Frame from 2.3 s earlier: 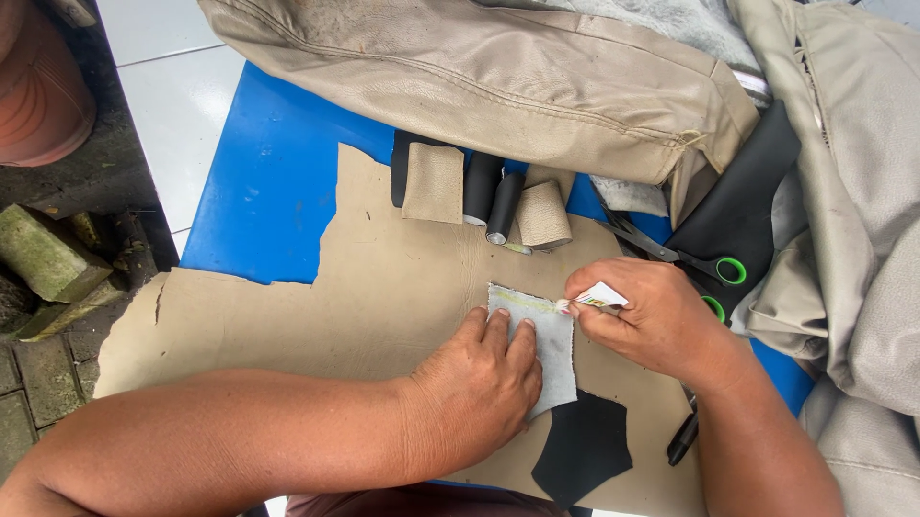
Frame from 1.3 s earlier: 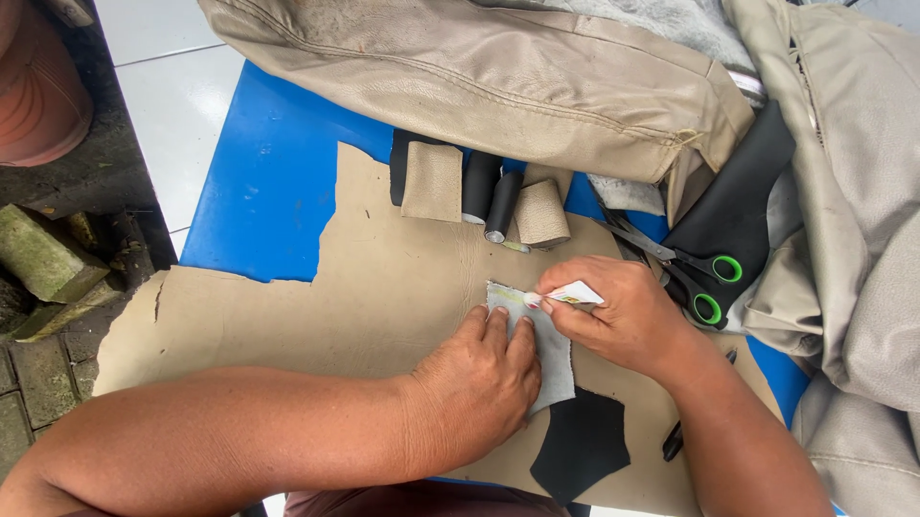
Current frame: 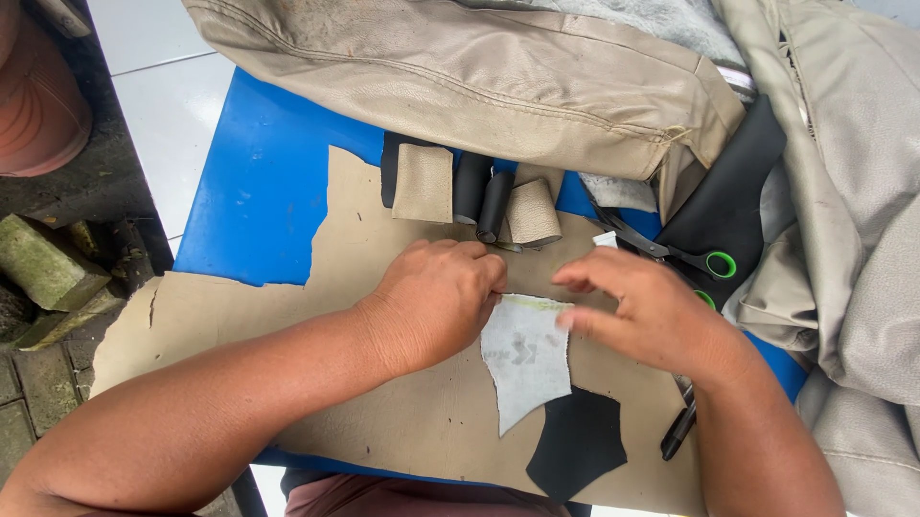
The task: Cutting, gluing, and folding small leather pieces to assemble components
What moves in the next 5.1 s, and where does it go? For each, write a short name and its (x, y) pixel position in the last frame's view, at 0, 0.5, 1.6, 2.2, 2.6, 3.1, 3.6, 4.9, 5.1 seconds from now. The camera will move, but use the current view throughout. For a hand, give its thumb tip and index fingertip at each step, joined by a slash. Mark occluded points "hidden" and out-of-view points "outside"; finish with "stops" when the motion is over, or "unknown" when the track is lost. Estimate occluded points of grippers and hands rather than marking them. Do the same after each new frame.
white glue tube: (605, 241) (605, 241) (605, 241) (605, 241) (617, 269) (551, 329) (524, 349) (543, 362) (548, 360)
black leather piece with grey backing: (525, 356) (534, 357) (531, 355) (525, 345) (533, 300) (529, 303) (533, 296) stops
left hand: (493, 292)/(488, 295) (476, 310)/(479, 318) (481, 315)/(464, 307) (501, 300)/(507, 276) (508, 367)/(496, 369) (494, 329)/(508, 311) stops
right hand: (561, 322)/(555, 283) (566, 317)/(561, 325) (577, 321)/(593, 312) (569, 378)/(556, 342) (601, 273)/(630, 278) (555, 338)/(540, 296) (518, 356)/(515, 339) (532, 362)/(516, 363) (532, 364)/(517, 362)

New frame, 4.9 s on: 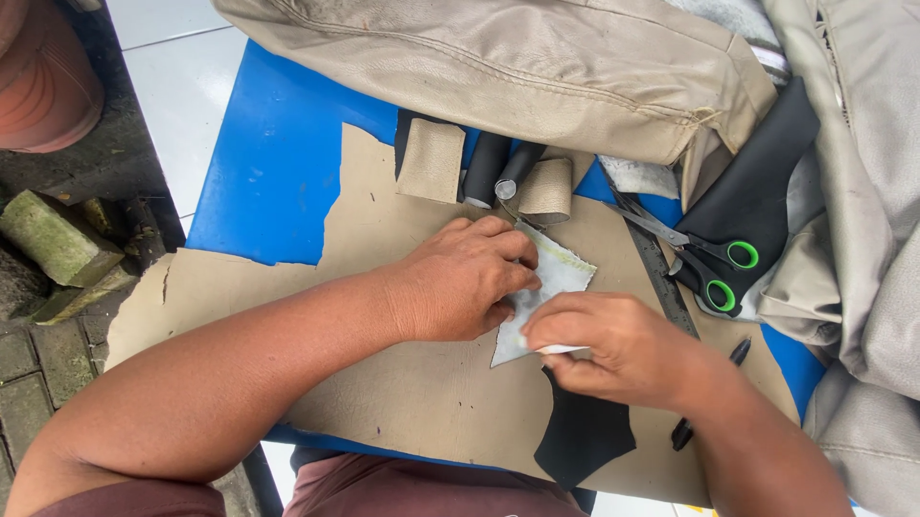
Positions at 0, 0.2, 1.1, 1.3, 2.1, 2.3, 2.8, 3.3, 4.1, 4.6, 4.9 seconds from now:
white glue tube: (558, 348) (562, 345) (557, 342) (567, 340) (602, 318) (644, 272) (642, 236) stops
black leather piece with grey backing: (546, 281) (545, 281) (546, 281) (543, 281) (543, 300) (539, 314) (530, 315) (541, 316) (542, 241) (543, 285) (547, 283)
left hand: (506, 314)/(522, 289) (503, 313)/(522, 289) (505, 313)/(523, 290) (505, 314)/(522, 289) (502, 314)/(522, 288) (488, 362)/(496, 322) (478, 283)/(461, 259) (498, 258)/(494, 262) (515, 243)/(528, 219) (503, 261)/(552, 259) (495, 262)/(557, 261)
right hand: (542, 348)/(527, 348) (543, 349)/(527, 347) (532, 345)/(527, 342) (544, 339)/(538, 342) (585, 333)/(588, 324) (639, 297)/(621, 234) (584, 300)/(582, 272) (587, 288)/(569, 266) (576, 270)/(583, 227) (599, 266)/(600, 266) (577, 272)/(592, 252)

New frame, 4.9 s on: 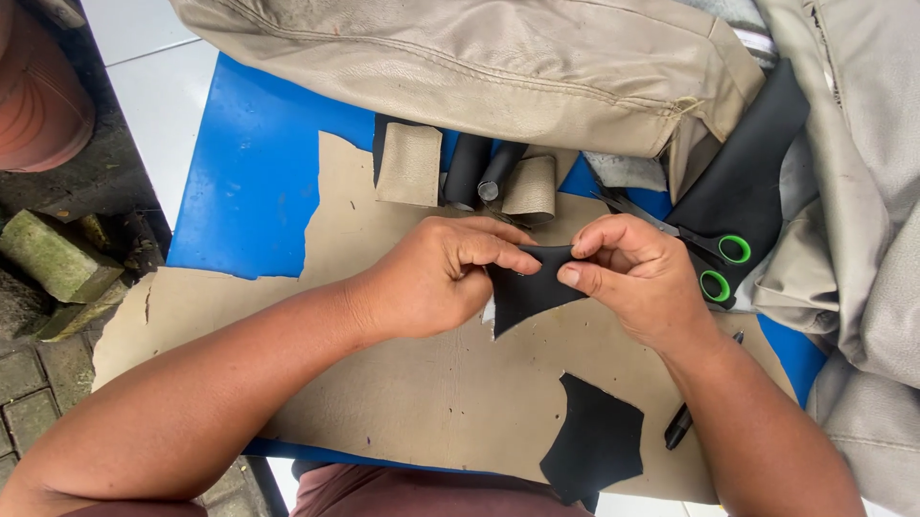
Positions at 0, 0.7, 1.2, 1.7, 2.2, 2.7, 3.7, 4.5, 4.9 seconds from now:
black leather piece with grey backing: (532, 286) (528, 271) (532, 268) (540, 242) (543, 252) (549, 249) (519, 285) (439, 142) (401, 159)
left hand: (477, 267)/(539, 264) (522, 277)/(529, 199) (518, 298)/(520, 206) (510, 269)/(518, 201) (516, 276)/(527, 211) (502, 249)/(516, 194) (545, 287)/(543, 286) (405, 148)/(412, 100) (371, 149)/(378, 116)
right hand: (564, 272)/(578, 252) (550, 277)/(557, 241) (546, 298)/(555, 244) (572, 264)/(582, 212) (555, 280)/(569, 211) (565, 261)/(569, 225) (544, 285)/(550, 283) (561, 263)/(559, 233) (553, 274)/(550, 254)

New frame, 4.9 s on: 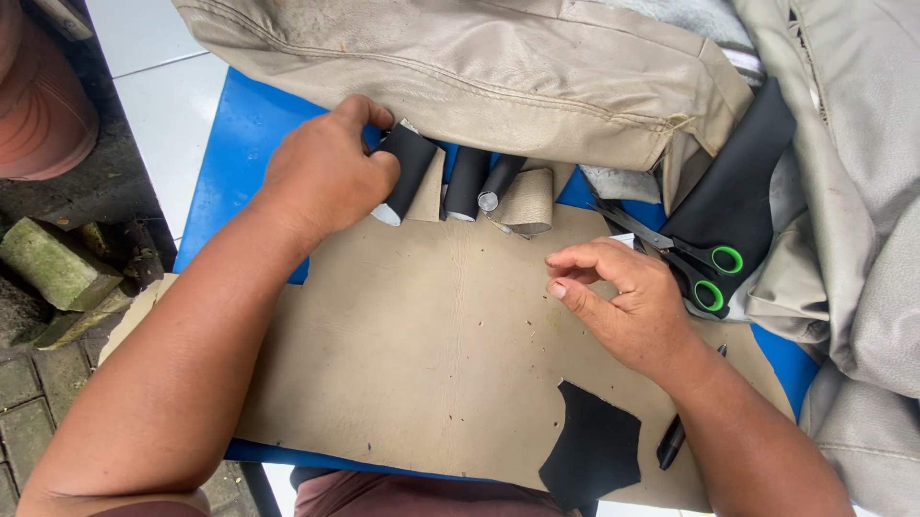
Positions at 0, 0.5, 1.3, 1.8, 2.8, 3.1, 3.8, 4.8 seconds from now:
white glue tube: (624, 241) (624, 241) (624, 241) (624, 241) (624, 241) (610, 268) (564, 313) (610, 278)
black leather piece with grey backing: (592, 444) (592, 444) (592, 444) (594, 457) (529, 305) (525, 304) (515, 308) (533, 308)
beige leather jacket: (535, 80) (534, 62) (540, 81) stops
left hand: (379, 161)/(385, 130) (406, 119)/(402, 65) (431, 155)/(437, 128) (548, 412)/(543, 413) (512, 364)/(505, 332) (469, 348)/(481, 358) (489, 316)/(488, 314) (499, 379)/(500, 329)
right hand: (553, 284)/(551, 264) (591, 198)/(625, 129) (597, 285)/(581, 249) (605, 287)/(597, 250) (612, 292)/(612, 290) (622, 302)/(645, 297) (533, 341)/(531, 314) (579, 291)/(582, 264)

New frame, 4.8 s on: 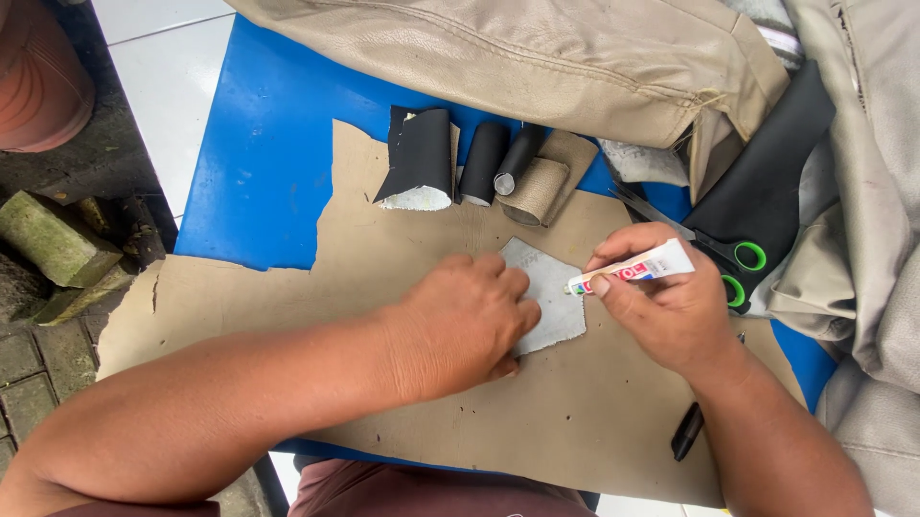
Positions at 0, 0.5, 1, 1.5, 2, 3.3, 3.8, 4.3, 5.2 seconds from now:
white glue tube: (632, 269) (553, 338) (556, 345) (567, 346) (602, 335) (584, 254) (571, 261) (570, 268) (581, 249)
left hand: (509, 369)/(511, 318) (488, 344)/(495, 314) (487, 346)/(497, 316) (488, 344)/(496, 314) (486, 343)/(494, 316) (496, 309)/(481, 288) stops
right hand: (597, 282)/(600, 253) (527, 343)/(516, 327) (528, 344)/(523, 341) (539, 346)/(541, 354) (594, 345)/(583, 347) (550, 253)/(558, 242) (542, 255)/(546, 247) (536, 265)/(542, 258) (555, 244)/(556, 240)

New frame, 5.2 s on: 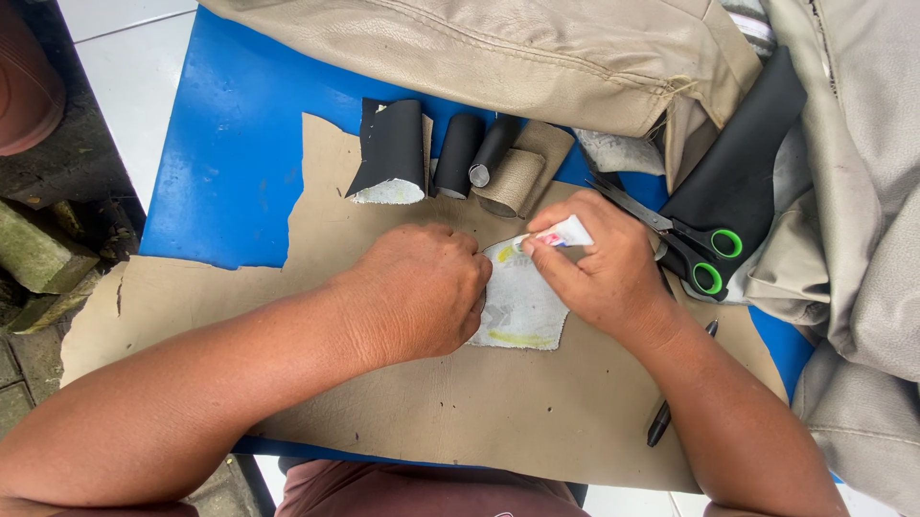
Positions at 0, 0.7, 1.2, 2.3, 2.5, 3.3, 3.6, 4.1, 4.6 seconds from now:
white glue tube: (558, 237) (546, 255) (553, 239) (566, 268) (557, 265) (607, 224) stops
black leather piece with grey backing: (520, 297) (516, 301) (520, 297) (520, 296) (519, 297) (531, 293) (528, 297) (525, 260) (518, 290)
left hand: (475, 303)/(460, 280) (477, 298)/(458, 282) (475, 299)/(459, 281) (477, 298)/(459, 282) (477, 297)/(458, 281) (459, 331)/(465, 339) (485, 338)/(477, 311) (481, 257)/(464, 259) (473, 270)/(454, 280)
right hand: (534, 234)/(535, 230) (518, 250)/(513, 241) (525, 242)/(523, 233) (541, 290)/(533, 279) (531, 276)/(519, 269) (589, 289)/(594, 283) (576, 355)/(571, 298) (571, 286)/(580, 297) (567, 304)/(576, 320)

